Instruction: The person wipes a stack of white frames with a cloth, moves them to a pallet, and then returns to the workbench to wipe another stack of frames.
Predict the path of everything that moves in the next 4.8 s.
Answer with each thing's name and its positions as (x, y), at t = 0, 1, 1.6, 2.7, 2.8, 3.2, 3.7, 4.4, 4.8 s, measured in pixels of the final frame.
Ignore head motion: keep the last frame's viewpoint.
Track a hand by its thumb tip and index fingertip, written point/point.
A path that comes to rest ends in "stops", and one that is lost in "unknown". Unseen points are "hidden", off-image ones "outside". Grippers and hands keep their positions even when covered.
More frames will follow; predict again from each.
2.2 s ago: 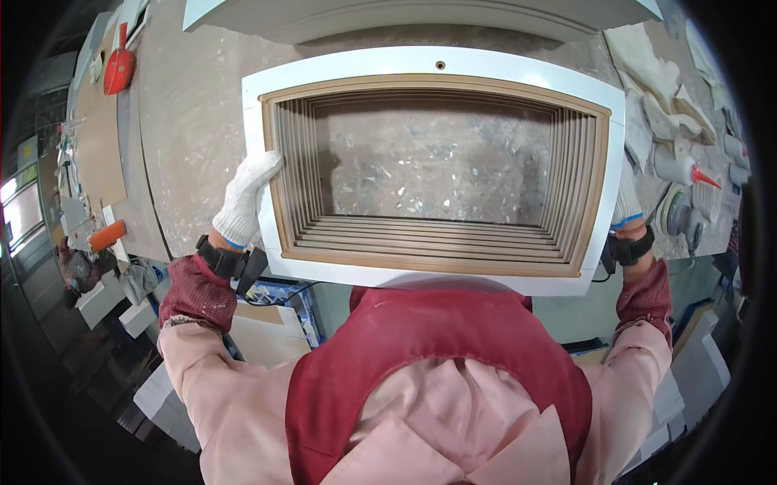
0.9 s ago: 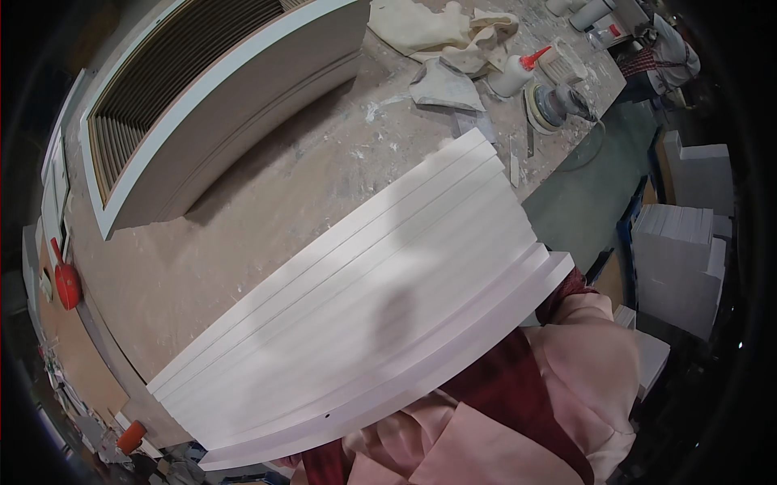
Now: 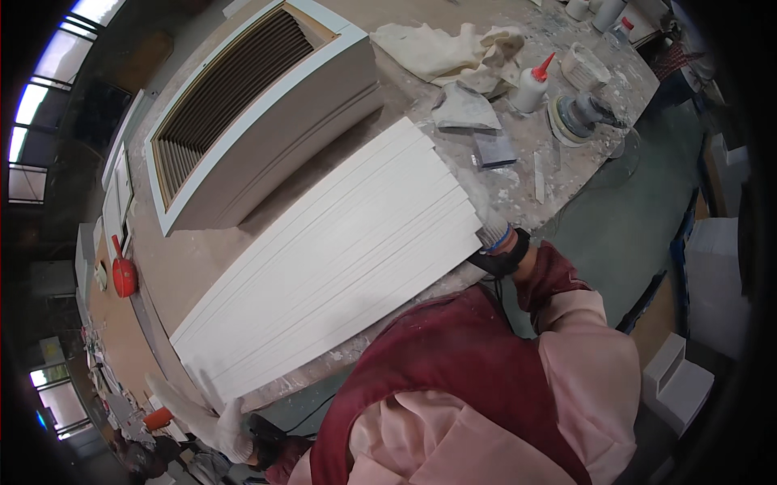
stack of white frames: (328, 267) (373, 284) (390, 265) (354, 293) (356, 289) (352, 312) (371, 306) (351, 297) (344, 307)
grey sanding cloth: (465, 109) (465, 109) (465, 109) (468, 92) (472, 97) (397, 171) (395, 200) (373, 261) (376, 259)
left hand: (237, 400)/(157, 377) (334, 392)/(239, 293) unknown
right hand: (441, 154)/(410, 134) (449, 236)/(399, 188) (444, 270)/(385, 210) (453, 125)/(451, 106) (453, 125)/(450, 109) (436, 212)/(403, 176) (402, 225)/(381, 212) (440, 282)/(391, 265) (426, 255)/(389, 243)

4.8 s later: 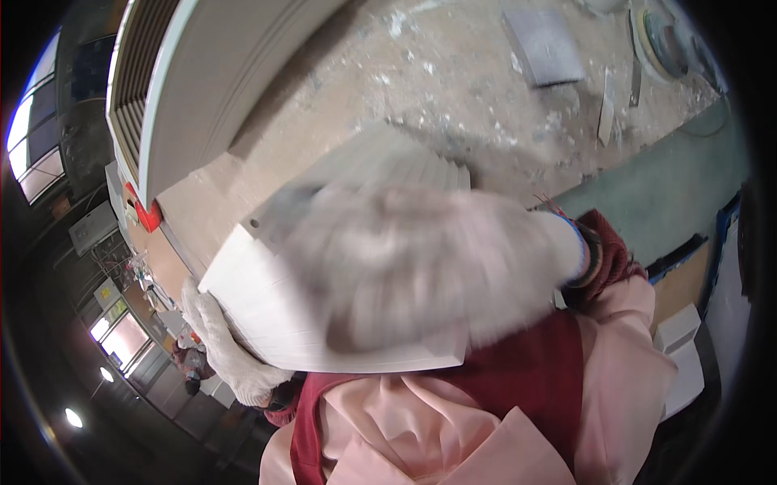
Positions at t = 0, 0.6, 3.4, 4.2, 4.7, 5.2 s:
stack of white frames: (322, 267) (311, 280) (250, 272) (255, 247) (271, 200) (265, 203)
grey sanding cloth: (322, 267) (306, 222) (537, 44) (276, 24) (210, 8) outside
left hand: (308, 328)/(202, 283) (296, 322)/(197, 288) (274, 311)/(170, 251) (245, 250)/(154, 202) (242, 209)/(167, 142) (239, 203)/(151, 160)
right hand: (404, 249)/(354, 220) (381, 261)/(344, 225) (567, 89)/(523, 62) (257, 125)/(259, 48) (222, 90)/(201, 58) outside

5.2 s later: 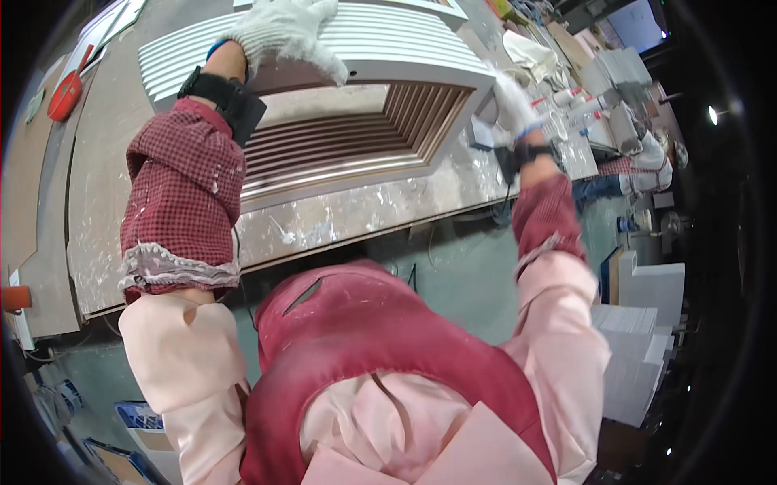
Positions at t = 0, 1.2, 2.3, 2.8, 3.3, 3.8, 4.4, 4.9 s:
stack of white frames: (322, 99) (342, 95) (331, 116) (307, 136) (269, 138) (274, 173) (292, 105) outside
grey sanding cloth: (500, 87) (449, 139) hidden hidden hidden (445, 63) stops
left hand: (320, 78)/(320, 1) (297, 89)/(304, 4) (297, 141)/(317, 44) (234, 174)/(237, 66) (154, 223)/(130, 173) (157, 236)/(153, 208) (170, 226)/(155, 201) outside
right hand: (480, 62)/(464, 61) (462, 109)/(441, 101) (444, 135)/(447, 114) (469, 126)/(464, 104) (440, 93)/(432, 82) (433, 87)/(420, 84) (497, 138)/(480, 132) outside

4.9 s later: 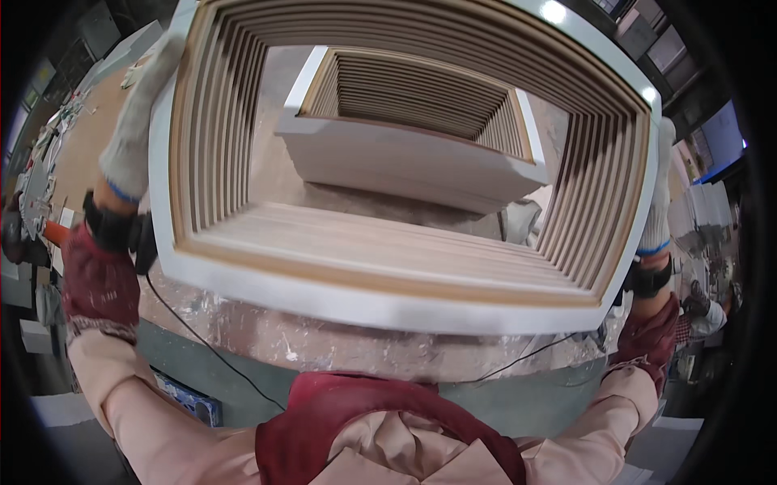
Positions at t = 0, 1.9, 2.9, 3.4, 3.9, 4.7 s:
stack of white frames: (407, 164) (457, 85) (495, 72) stops
left hand: (181, 111)/(179, 53) (253, 134)/(218, 121) (472, 295)/(485, 276) (531, 454)/(539, 446) (546, 458)/(551, 446) outside
right hand: (641, 162)/(623, 134) (565, 211)/(569, 200) (517, 391)/(511, 379) outside outside outside

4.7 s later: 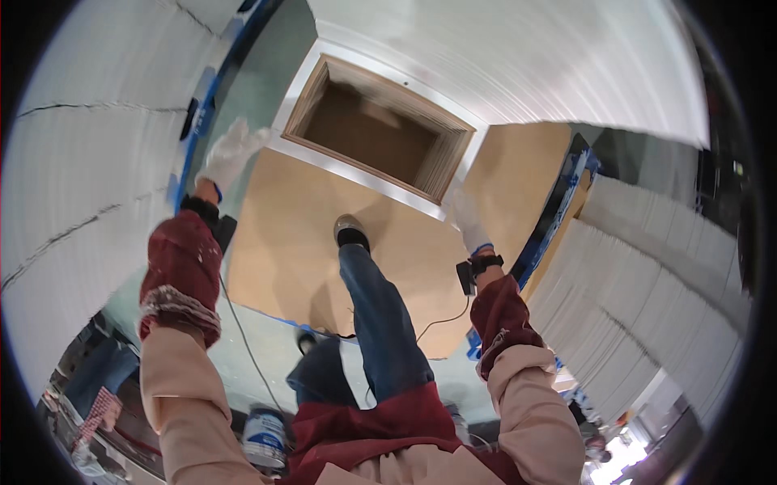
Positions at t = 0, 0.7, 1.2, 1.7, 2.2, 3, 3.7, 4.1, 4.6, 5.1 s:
stack of white frames: (376, 131) (383, 134) (363, 192) (364, 214) (367, 430) outside outside outside outside outside
left hand: (257, 146)/(244, 123) (302, 108)/(302, 112) (256, 195)/(264, 194) (258, 228)/(261, 213) (262, 402)/(271, 389) outside outside outside outside outside
right hand: (451, 205)/(453, 194) (471, 179)/(465, 183) (444, 228)/(444, 229) (461, 240)/(448, 234) (408, 455)/(406, 442) outside outside outside outside outside

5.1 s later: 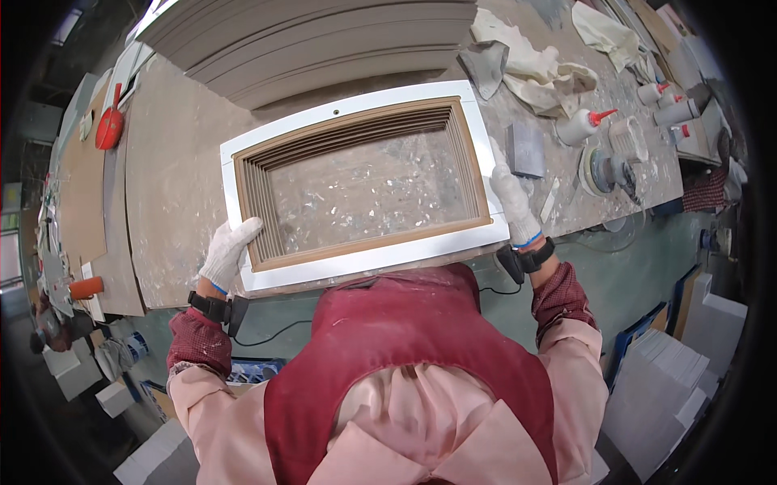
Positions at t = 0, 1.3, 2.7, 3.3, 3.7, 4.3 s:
grey sanding cloth: (483, 67) (483, 67) (460, 68) (472, 166) (438, 103) hidden
left hand: (254, 221)/(261, 220) (210, 239)/(221, 230) (354, 134)/(347, 98) (354, 137)/(342, 103) (357, 132)/(346, 98) (353, 128)/(342, 96)
right hand: (499, 165)/(487, 143) (449, 189)/(467, 146) (473, 85)/(473, 81) (452, 224)/(457, 178) (433, 138)/(436, 104) (436, 136)/(425, 111)

